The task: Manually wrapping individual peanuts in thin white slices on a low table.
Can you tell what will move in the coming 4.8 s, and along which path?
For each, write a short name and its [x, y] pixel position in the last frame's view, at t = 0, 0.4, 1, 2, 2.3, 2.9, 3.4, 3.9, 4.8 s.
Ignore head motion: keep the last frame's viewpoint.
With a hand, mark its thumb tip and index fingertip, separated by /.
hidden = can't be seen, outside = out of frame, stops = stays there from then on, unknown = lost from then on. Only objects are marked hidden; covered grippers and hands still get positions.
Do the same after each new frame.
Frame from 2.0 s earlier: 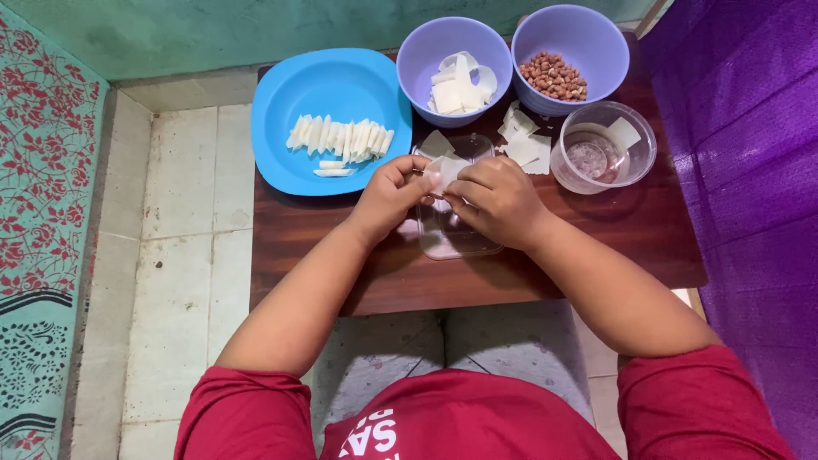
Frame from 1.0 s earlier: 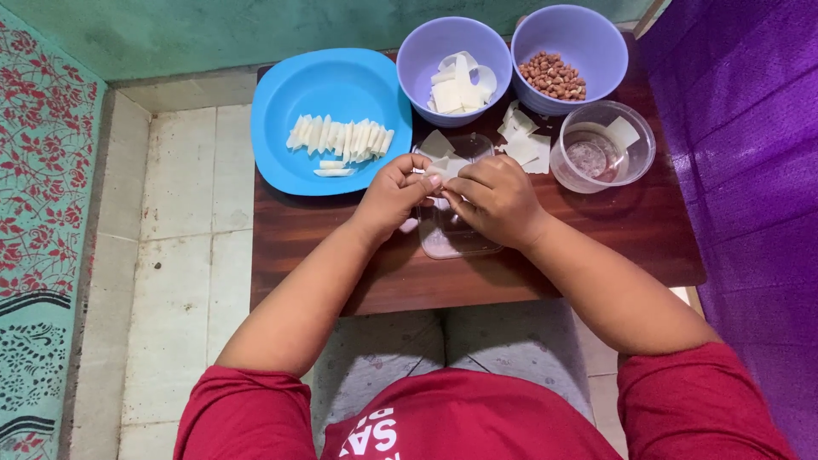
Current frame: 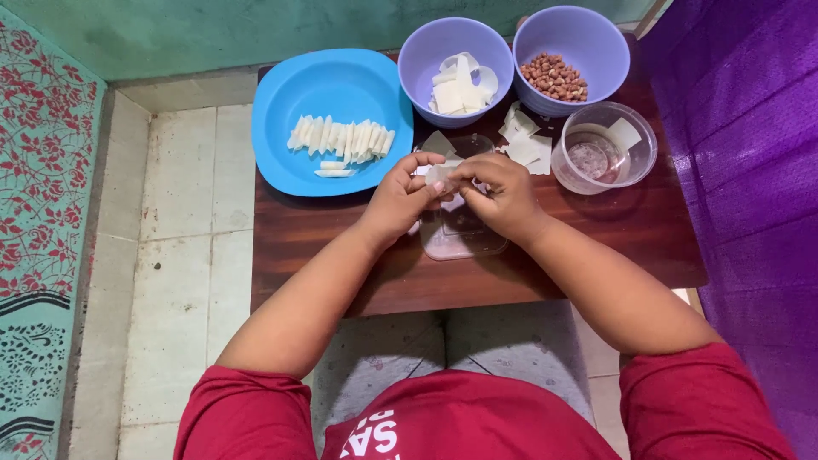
left hand: [441, 185]/[442, 160] [444, 188]/[448, 177] [440, 180]/[444, 172] [441, 188]/[444, 177] [440, 185]/[443, 176] [442, 188]/[445, 175] stops
right hand: [456, 178]/[452, 181] [456, 174]/[451, 179] [441, 188]/[448, 184] [447, 186]/[451, 184] [446, 187]/[449, 184] [446, 189]/[449, 187] [446, 193]/[449, 184] [447, 188]/[452, 186] [450, 181]/[461, 177]

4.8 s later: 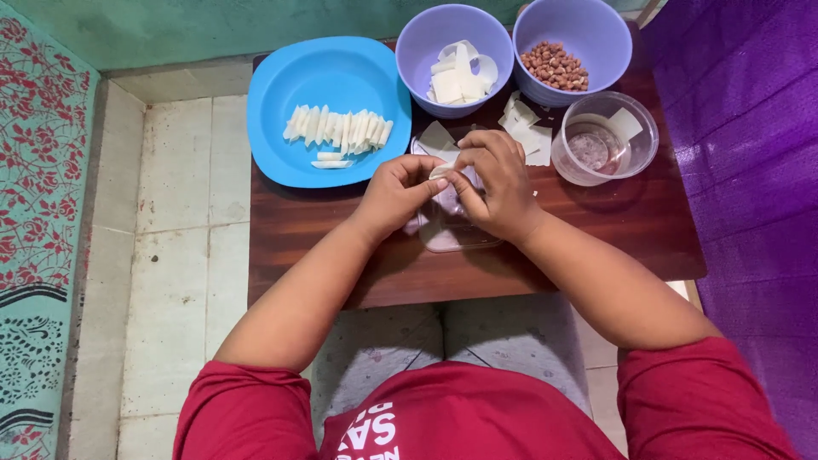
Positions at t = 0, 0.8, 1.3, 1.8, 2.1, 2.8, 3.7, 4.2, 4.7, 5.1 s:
left hand: [447, 184]/[448, 166] [440, 179]/[444, 171] [441, 180]/[445, 178] [440, 168]/[441, 159] [443, 172]/[441, 158] [437, 171]/[435, 167] [438, 170]/[434, 167] [434, 166]/[432, 163] [435, 171]/[438, 157] [440, 172]/[442, 162]
right hand: [447, 171]/[458, 167] [456, 172]/[455, 147] [448, 182]/[448, 154] [449, 177]/[451, 148] [454, 167]/[462, 134] [501, 137]/[511, 112] [522, 135]/[519, 106] [459, 176]/[455, 142] [446, 177]/[453, 156] [448, 174]/[453, 161]

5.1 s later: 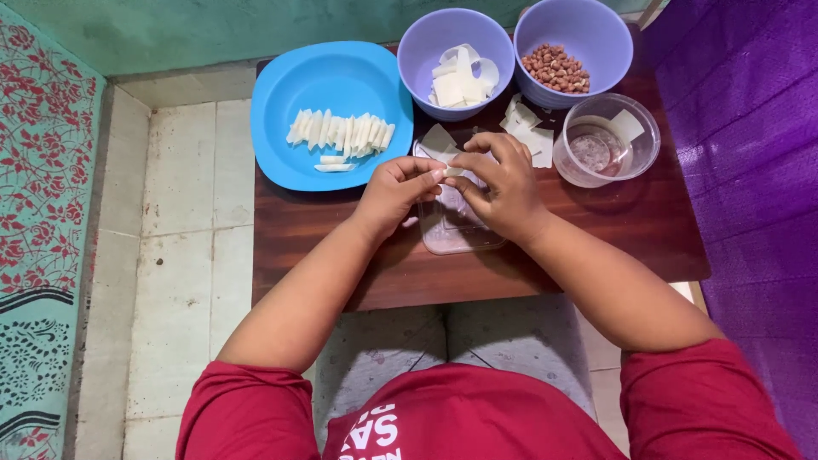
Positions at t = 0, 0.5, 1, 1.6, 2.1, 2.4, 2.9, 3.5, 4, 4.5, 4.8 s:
thin white slice: [450, 172] [451, 173] [343, 151] [339, 154] [335, 157] stops
left hand: [441, 174]/[442, 165] [452, 182]/[449, 170] [371, 136]/[371, 131] [354, 137]/[351, 137] [370, 134]/[376, 124] [432, 176]/[436, 167] [451, 175]/[449, 171] [448, 173]/[446, 169] [444, 177]/[447, 172] [441, 176]/[443, 170] [441, 170]/[444, 164]
right hand: [448, 177]/[453, 164] [448, 175]/[461, 160] [451, 172]/[466, 163] [454, 172]/[465, 161] [460, 171]/[463, 162] [461, 173]/[465, 168] [452, 182]/[449, 177] [465, 164]/[466, 157] [493, 186]/[492, 182] [487, 190]/[487, 185] [478, 185]/[484, 181]

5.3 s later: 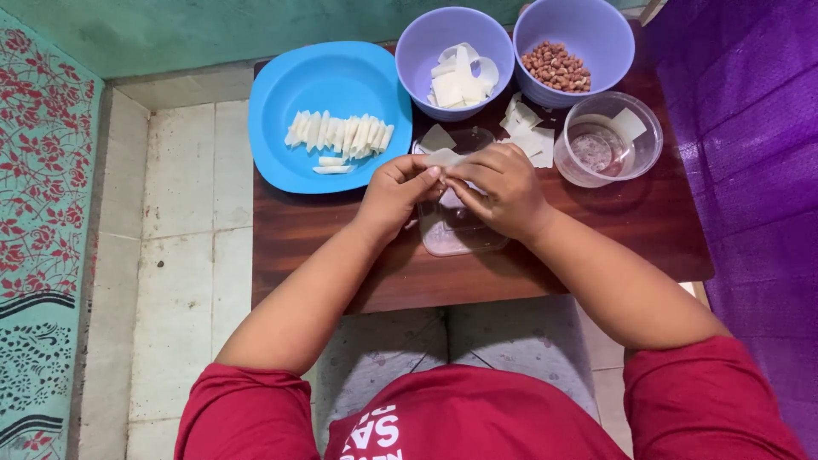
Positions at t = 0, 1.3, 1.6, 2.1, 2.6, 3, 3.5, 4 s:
left hand: [439, 168]/[442, 160] [444, 183]/[444, 171] [445, 177]/[445, 170] [444, 173]/[442, 165] [445, 174]/[448, 162] [444, 185]/[447, 166] [446, 180]/[448, 170] [445, 180]/[441, 181]
right hand: [453, 177]/[448, 174] [448, 179]/[449, 174] [449, 179]/[451, 178] [448, 179]/[451, 180] [454, 176]/[455, 175] [452, 169]/[459, 148] [452, 171]/[452, 170] [445, 188]/[448, 176]

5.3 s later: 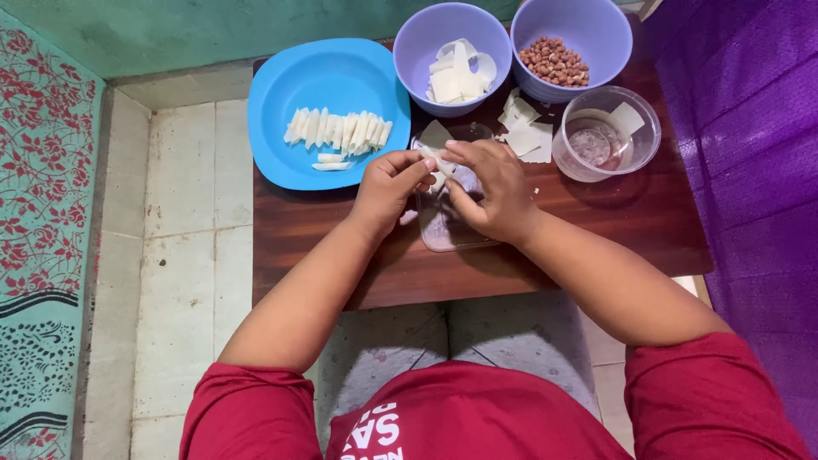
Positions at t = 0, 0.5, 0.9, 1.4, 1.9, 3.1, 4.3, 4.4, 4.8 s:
thin white slice: [432, 157] [436, 168] [440, 174] [439, 164] [447, 165] [349, 147] [330, 162] stops
left hand: [432, 160]/[433, 159] [436, 168]/[437, 161] [439, 173]/[443, 158] [435, 168]/[439, 157] [438, 176]/[440, 164] [376, 135]/[374, 128] [439, 188]/[439, 171] [445, 191]/[448, 171] [449, 179]/[450, 159]
right hand: [448, 180]/[446, 144] [441, 175]/[442, 161] [445, 174]/[448, 171] [445, 172]/[459, 156] [446, 168]/[459, 167] [445, 175]/[444, 168] [457, 182]/[450, 164] [453, 182]/[450, 168] [450, 180]/[454, 171]

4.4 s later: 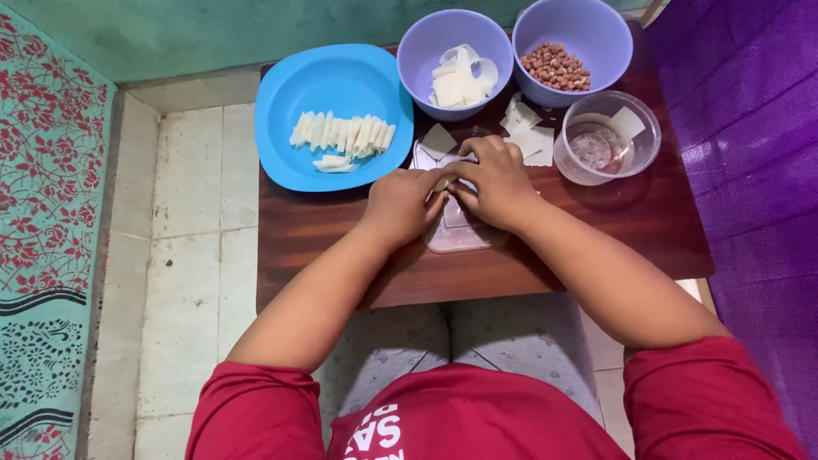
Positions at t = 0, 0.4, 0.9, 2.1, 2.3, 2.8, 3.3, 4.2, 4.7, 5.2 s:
thin white slice: [445, 183] [446, 176] [454, 180] [425, 149] [439, 172] [450, 180] [444, 178] [446, 178] [452, 191] [452, 172]
thin white slice: [437, 141] [437, 141] [437, 141] [443, 163] [453, 169] [451, 167] [448, 166] [447, 166] [451, 172] [461, 162]
left hand: [445, 195]/[448, 175] [449, 182]/[450, 162] [446, 177]/[447, 171] [425, 159]/[421, 158] [428, 172]/[437, 163] [440, 177]/[440, 147] [431, 166]/[435, 166] [436, 166]/[439, 175] [450, 191]/[445, 187] [435, 164]/[432, 167]
right hand: [453, 185]/[450, 172] [450, 184]/[454, 175] [464, 170]/[464, 159] [437, 191]/[452, 180] [461, 156]/[464, 162] [457, 181]/[455, 150] [451, 181]/[450, 172] [458, 170]/[458, 176] [463, 166]/[465, 177] [476, 143]/[474, 156]

